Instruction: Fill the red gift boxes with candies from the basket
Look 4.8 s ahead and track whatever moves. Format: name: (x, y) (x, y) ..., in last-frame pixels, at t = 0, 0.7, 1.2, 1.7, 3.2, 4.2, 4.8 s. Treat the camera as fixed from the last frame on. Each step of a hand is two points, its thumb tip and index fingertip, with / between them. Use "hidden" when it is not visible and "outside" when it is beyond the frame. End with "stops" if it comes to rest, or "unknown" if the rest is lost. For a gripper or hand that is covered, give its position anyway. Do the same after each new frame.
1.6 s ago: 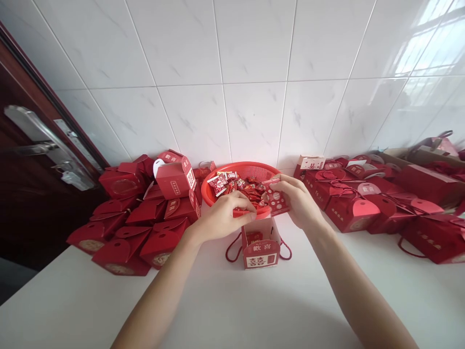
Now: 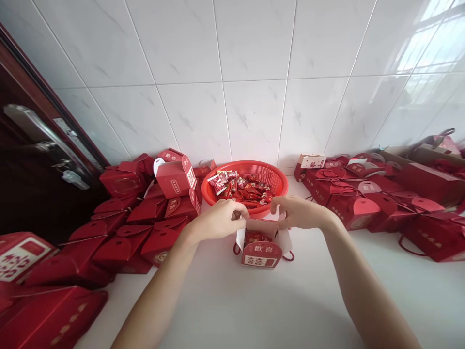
red gift box with cream label and cord handles: (262, 246) (266, 248) (267, 249) (267, 250) (270, 245) (278, 236) (290, 235)
left hand: (241, 222)/(248, 226) (269, 242)/(274, 217) (270, 239)/(268, 238) (269, 244)/(263, 235) (261, 235)/(258, 226) (279, 220)/(275, 189) (288, 236)/(283, 218)
right hand: (279, 226)/(276, 216) (263, 218)/(274, 217) (270, 227)/(261, 223) (276, 226)/(276, 227) (269, 235)/(276, 236) (283, 209)/(287, 214) (288, 208)/(292, 211)

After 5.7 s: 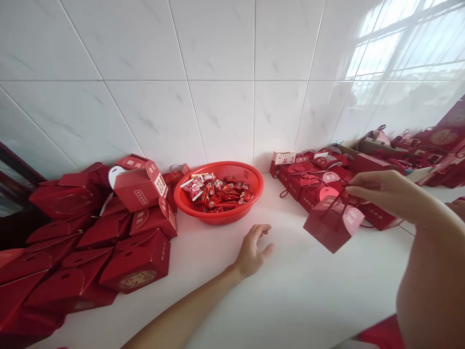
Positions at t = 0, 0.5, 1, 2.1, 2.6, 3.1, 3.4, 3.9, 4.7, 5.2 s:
red gift box with cream label and cord handles: (333, 222) (371, 217) hidden (368, 219) stops
red gift box with cream label and cord handles: (139, 187) (139, 187) (139, 187) (143, 190) (236, 215) (262, 239) (263, 239) (261, 246) stops
left hand: (273, 246)/(272, 229) (270, 246)/(275, 235) (270, 248)/(276, 240) (167, 168)/(150, 175) (222, 199)/(225, 199) (260, 252)/(269, 253) (267, 268)/(275, 250) (249, 240)/(252, 239) (260, 256)/(254, 225) (254, 255)/(253, 217)
right hand: (339, 186)/(344, 196) (375, 194)/(378, 196) unknown

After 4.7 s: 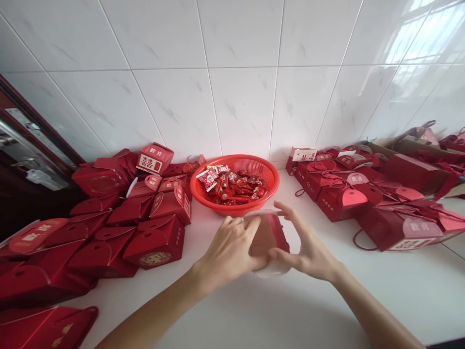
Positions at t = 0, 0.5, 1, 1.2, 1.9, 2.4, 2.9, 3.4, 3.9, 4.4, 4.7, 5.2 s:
red gift box with cream label and cord handles: (269, 243) (270, 241) (267, 256) (264, 251) (262, 247) (259, 245) (253, 246) stops
left hand: (270, 254)/(267, 222) (264, 252)/(266, 213) (278, 283)/(265, 232) (276, 271)/(260, 225) (273, 265)/(267, 237) (270, 254)/(273, 236) (237, 192)/(237, 189) (241, 207)/(238, 202) (249, 177)/(244, 176) (240, 177)/(238, 178) (237, 187)/(246, 182) (243, 190)/(251, 184)
right hand: (269, 252)/(272, 204) (293, 233)/(287, 237) (287, 243)/(274, 244) (282, 235)/(274, 238) (284, 223)/(276, 238) (287, 225)/(278, 236) (288, 220)/(281, 230) (282, 226)/(280, 235) (282, 229)/(280, 234) (279, 231)/(278, 234) (278, 232)/(279, 236) (277, 234)/(279, 237)

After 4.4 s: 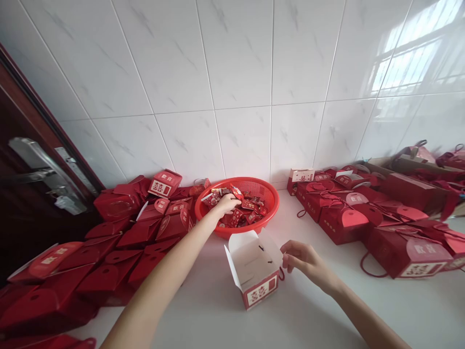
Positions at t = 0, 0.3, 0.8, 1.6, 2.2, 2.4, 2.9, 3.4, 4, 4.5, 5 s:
white and red candy packet: hidden hidden hidden (264, 189) (264, 187) (267, 185) (265, 187) (261, 188) (255, 193) (259, 193) (260, 191)
red candy packet with pale dots: hidden hidden hidden hidden (237, 206) (235, 200) (233, 198) (238, 193) (245, 185) stops
left hand: (243, 199)/(241, 199) (240, 209)/(249, 203) (246, 211)/(254, 206) (258, 187)/(260, 194) (240, 215)/(240, 209) (241, 208)/(237, 204) (241, 206)/(238, 199) unknown
right hand: (281, 254)/(281, 258) (280, 256)/(282, 260) (279, 257)/(282, 261) (265, 184)/(264, 188) (262, 182)/(264, 186) (265, 181)/(267, 186) (263, 184)/(266, 186) (257, 188)/(259, 187) (252, 190)/(254, 185) (256, 189)/(257, 187) (257, 187)/(258, 185)

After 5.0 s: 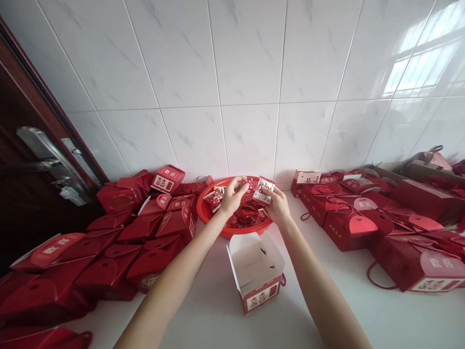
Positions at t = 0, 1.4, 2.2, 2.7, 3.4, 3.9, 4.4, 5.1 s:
white and red candy packet: (264, 191) (268, 196) (267, 199) (268, 195) (275, 193) stops
red candy packet with pale dots: (251, 184) (257, 189) (256, 190) (254, 185) (269, 183) stops
left hand: (250, 185)/(247, 180) (261, 197)/(260, 184) (262, 200)/(261, 184) (259, 194)/(255, 180) (251, 194)/(258, 192) (246, 213)/(256, 202) unknown
right hand: (261, 187)/(262, 185) (262, 184)/(262, 186) (266, 186)/(270, 187) (262, 185)/(262, 184) (271, 183)/(273, 183) stops

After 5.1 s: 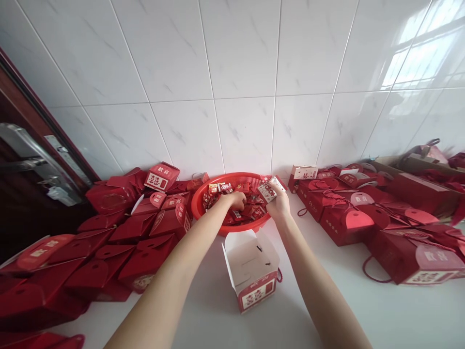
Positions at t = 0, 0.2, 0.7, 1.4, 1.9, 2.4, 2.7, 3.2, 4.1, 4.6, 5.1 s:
small red-orange wrapped candy: hidden hidden (250, 186) (255, 185) (260, 184) stops
left hand: (247, 206)/(246, 205) (249, 208)/(247, 208) (256, 187)/(255, 193) (251, 188)/(260, 185) (241, 203)/(245, 205) (241, 220)/(247, 215) (243, 223)/(245, 221) (248, 224)/(245, 222) (246, 201)/(248, 192) (239, 209)/(247, 200) (242, 226)/(249, 223)
right hand: (268, 181)/(270, 180) (267, 181)/(269, 181) (268, 181)/(269, 180) (260, 182)/(261, 182) (260, 185)/(265, 184) stops

